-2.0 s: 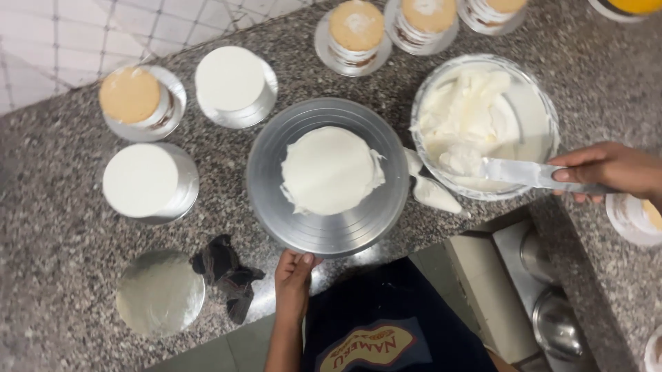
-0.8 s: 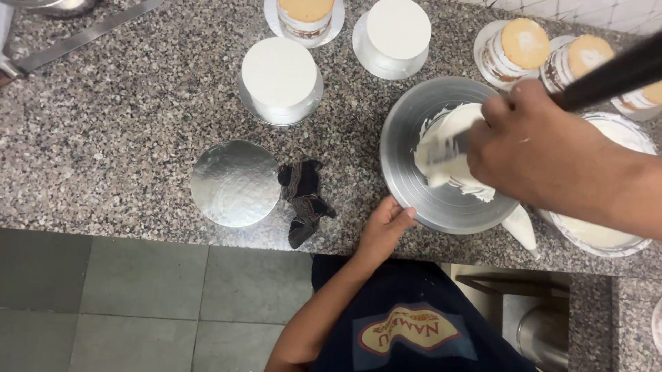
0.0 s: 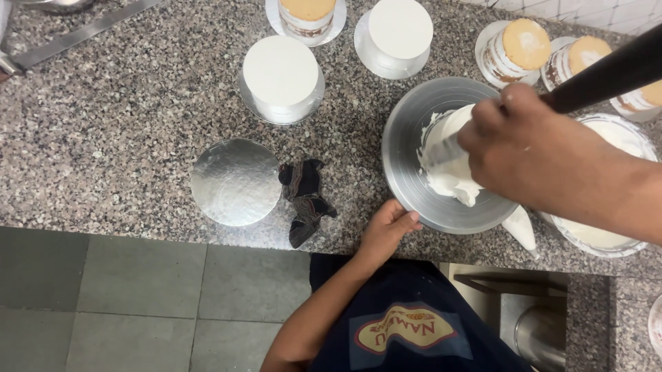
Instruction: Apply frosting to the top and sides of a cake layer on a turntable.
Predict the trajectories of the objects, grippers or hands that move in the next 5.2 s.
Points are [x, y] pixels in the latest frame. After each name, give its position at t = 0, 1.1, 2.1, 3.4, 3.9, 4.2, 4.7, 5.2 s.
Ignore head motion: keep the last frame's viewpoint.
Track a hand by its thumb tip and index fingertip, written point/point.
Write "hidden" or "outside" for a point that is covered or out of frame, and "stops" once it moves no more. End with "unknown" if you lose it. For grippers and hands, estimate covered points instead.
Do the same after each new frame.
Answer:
black-handled icing spatula: [536, 109] [537, 116] [546, 89] [541, 86] [542, 103] [554, 74] [554, 76] [546, 106]
right hand: [532, 159]/[521, 150] [524, 163]/[517, 153] [523, 149]/[502, 132] [518, 139]/[513, 126] [537, 152]/[530, 144] [520, 138]/[511, 118] [521, 137]/[505, 121] [525, 149]/[527, 142]

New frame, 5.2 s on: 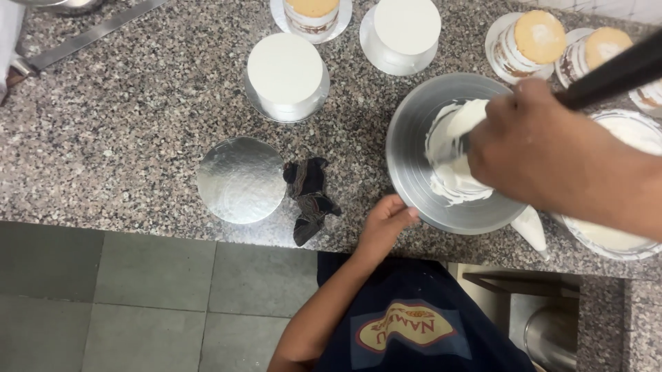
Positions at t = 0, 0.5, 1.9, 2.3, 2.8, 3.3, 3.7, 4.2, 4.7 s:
black-handled icing spatula: [548, 106] [539, 87] [541, 130] [534, 114] [547, 124] [542, 100] [545, 121] [534, 130] [535, 130]
left hand: [415, 210]/[418, 202] [414, 211]/[416, 203] [407, 207]/[409, 201] [408, 210]/[412, 203] [409, 208]/[412, 200] [414, 212]/[417, 204] [411, 207]/[412, 196] [417, 205]/[406, 183] [403, 185]/[396, 168]
right hand: [527, 150]/[528, 144] [517, 146]/[516, 140] [519, 161]/[532, 156] [519, 156]/[525, 152] [523, 160]/[532, 151] [521, 151]/[521, 143] [526, 165]/[522, 151] [520, 174]/[522, 158] [518, 172]/[527, 160]

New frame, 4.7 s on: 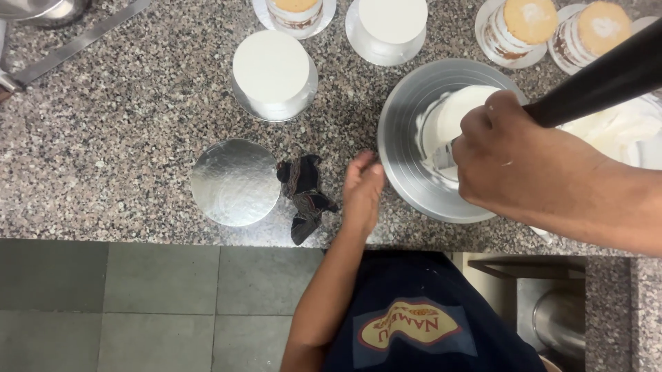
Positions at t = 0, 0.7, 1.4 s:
black-handled icing spatula: [532, 116] [536, 117] [546, 123]
left hand: [401, 179]/[394, 162] [397, 165]/[389, 150] [389, 157]/[385, 145]
right hand: [515, 161]/[524, 148] [523, 167]/[523, 152] [530, 168]/[541, 161]

